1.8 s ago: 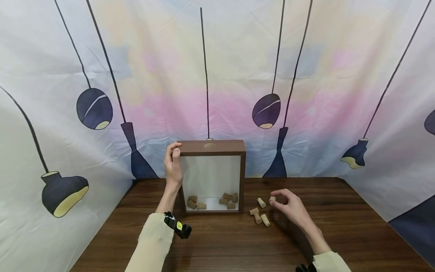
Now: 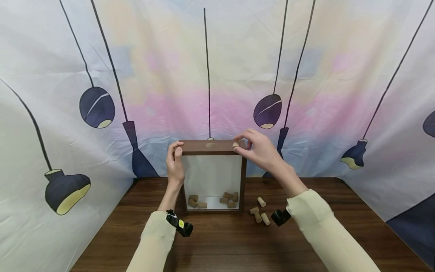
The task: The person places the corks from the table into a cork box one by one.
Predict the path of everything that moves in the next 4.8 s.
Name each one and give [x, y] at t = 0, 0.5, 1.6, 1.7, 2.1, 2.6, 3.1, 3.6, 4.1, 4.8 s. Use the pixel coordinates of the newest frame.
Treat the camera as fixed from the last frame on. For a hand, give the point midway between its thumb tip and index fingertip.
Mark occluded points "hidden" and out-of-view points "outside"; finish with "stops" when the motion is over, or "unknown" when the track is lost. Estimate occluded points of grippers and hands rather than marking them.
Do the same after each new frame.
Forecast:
light tan cork: [236, 145] [215, 139] [218, 198] stops
right hand: [229, 145] [207, 140] [204, 142] [207, 143] [224, 142] [244, 146] [250, 166] [255, 188] [257, 200] [257, 207]

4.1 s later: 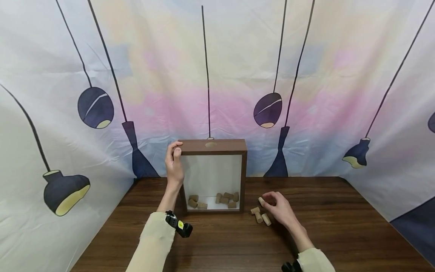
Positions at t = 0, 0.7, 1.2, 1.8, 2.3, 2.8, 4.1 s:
light tan cork: [262, 202] [262, 201] [261, 201] [265, 204] [265, 204] [266, 193] [254, 157]
right hand: [258, 200] [258, 207] [259, 204] [254, 205] [257, 204] [258, 191] [248, 157]

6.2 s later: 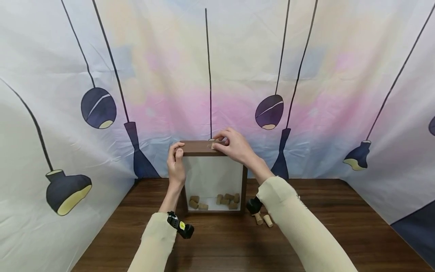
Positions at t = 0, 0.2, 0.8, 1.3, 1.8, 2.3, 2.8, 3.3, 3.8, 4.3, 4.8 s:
light tan cork: [214, 144] [209, 199] stops
light tan cork: [268, 221] [268, 221] [268, 221] [268, 221] [268, 221] [268, 221] [268, 221] [268, 220] [269, 220] [268, 213] [265, 199]
right hand: [207, 143] [209, 141] [230, 153] [242, 168] [249, 187] [253, 202] [259, 212] [261, 219] [261, 221] [260, 213] [259, 200]

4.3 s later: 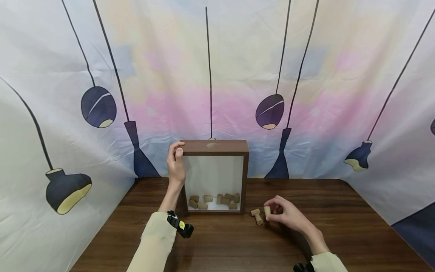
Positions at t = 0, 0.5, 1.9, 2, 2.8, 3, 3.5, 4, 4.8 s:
light tan cork: [268, 213] [265, 199] [235, 141] [231, 141] [214, 144] [202, 198] stops
right hand: [260, 213] [259, 200] [228, 145] [225, 143] [205, 146] [205, 146] [221, 151] [242, 162] [248, 198]

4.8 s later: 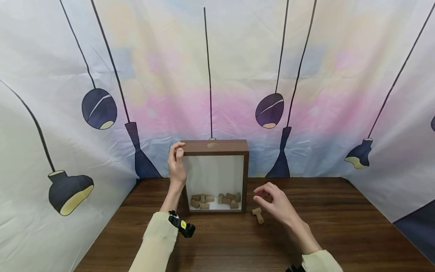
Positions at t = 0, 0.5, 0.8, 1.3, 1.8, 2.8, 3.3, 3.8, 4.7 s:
brown cork: [260, 218] [260, 218] [260, 219] [260, 220] [261, 220] [259, 209] [257, 200] [252, 183] [227, 138]
brown cork: [257, 211] [257, 211] [257, 211] [257, 211] [255, 209] [261, 218] [252, 245] stops
right hand: [249, 197] [251, 210] [253, 216] [253, 219] [253, 219] [251, 209] [250, 201] [245, 184] [219, 139]

